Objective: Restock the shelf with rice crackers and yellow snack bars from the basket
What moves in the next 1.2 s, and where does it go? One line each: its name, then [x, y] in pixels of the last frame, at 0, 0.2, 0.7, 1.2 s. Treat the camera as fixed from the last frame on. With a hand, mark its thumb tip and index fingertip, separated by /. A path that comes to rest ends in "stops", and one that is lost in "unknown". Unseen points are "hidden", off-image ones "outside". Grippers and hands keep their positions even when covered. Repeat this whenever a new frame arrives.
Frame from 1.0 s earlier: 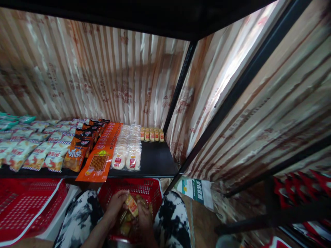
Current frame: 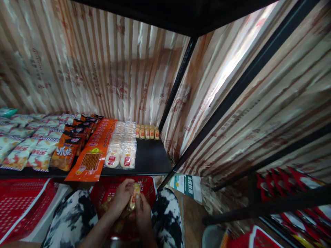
yellow snack bar with red label: [135, 196] [137, 193] [140, 186] [145, 173]
left hand: [135, 187]/[135, 182] [136, 187]/[137, 183] [138, 187]/[140, 180] [141, 177]/[143, 170]
right hand: [137, 195]/[133, 193] [139, 192]/[135, 191] [144, 188]/[142, 182] [146, 178]/[147, 172]

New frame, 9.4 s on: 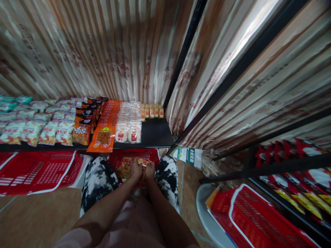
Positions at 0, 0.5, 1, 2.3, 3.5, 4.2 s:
yellow snack bar with red label: [142, 163] [145, 157] [149, 152] [155, 132] [151, 121] [149, 117]
left hand: [140, 164]/[139, 158] [141, 159]/[142, 152] [146, 154]/[149, 147] [154, 137]/[154, 131] [153, 125]/[154, 123] [151, 121]/[151, 119]

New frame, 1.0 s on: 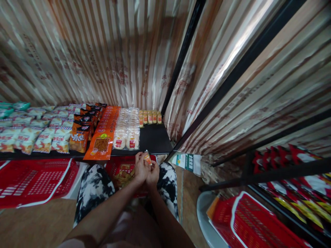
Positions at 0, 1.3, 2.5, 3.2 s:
yellow snack bar with red label: [147, 159] [153, 138] [149, 127] [147, 123]
left hand: [144, 161]/[147, 154] [152, 143]/[152, 138] [151, 132]/[152, 129] [149, 127]/[149, 125]
right hand: [150, 164]/[151, 162] [153, 144]/[153, 140] [151, 132]/[151, 129] [148, 127]/[149, 125]

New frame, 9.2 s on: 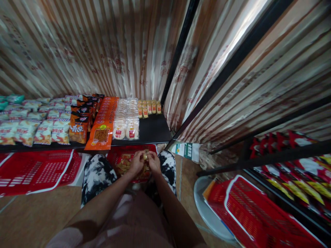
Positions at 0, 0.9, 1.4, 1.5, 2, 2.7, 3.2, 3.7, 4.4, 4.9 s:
yellow snack bar with red label: [145, 156] [149, 156] [150, 149] [151, 147] [152, 143] [154, 142] [156, 138] [158, 133] [159, 125] [156, 120]
left hand: [142, 160]/[146, 153] [145, 158]/[149, 152] [148, 151]/[148, 146] [148, 150]/[148, 144] [151, 145]/[150, 142] [154, 142]/[148, 134] [154, 135]/[151, 136] [156, 136]/[154, 134] [152, 128]/[156, 128] [154, 123]/[153, 123]
right hand: [148, 154]/[148, 153] [151, 153]/[150, 152] [155, 148]/[152, 153] [154, 149]/[152, 151] [153, 149]/[154, 144] [156, 146]/[157, 140] [160, 142]/[160, 135] [160, 134]/[164, 131] [156, 129]/[159, 127] [155, 124]/[157, 120]

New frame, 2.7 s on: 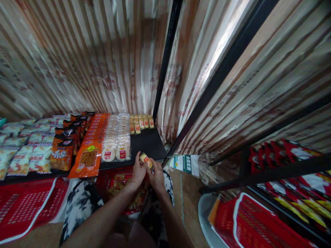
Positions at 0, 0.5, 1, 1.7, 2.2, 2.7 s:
yellow snack bar with red label: [146, 161] [149, 157] [150, 151] [151, 142] [148, 135] [147, 130]
left hand: [146, 162]/[140, 153] [145, 155]/[143, 155] [148, 155]/[146, 153] [144, 146]/[148, 145] [145, 140]/[146, 139] [146, 136]/[147, 134]
right hand: [149, 167]/[150, 159] [152, 161]/[152, 153] [153, 152]/[157, 148] [148, 146]/[151, 143] [147, 140]/[150, 136] [147, 136]/[147, 131]

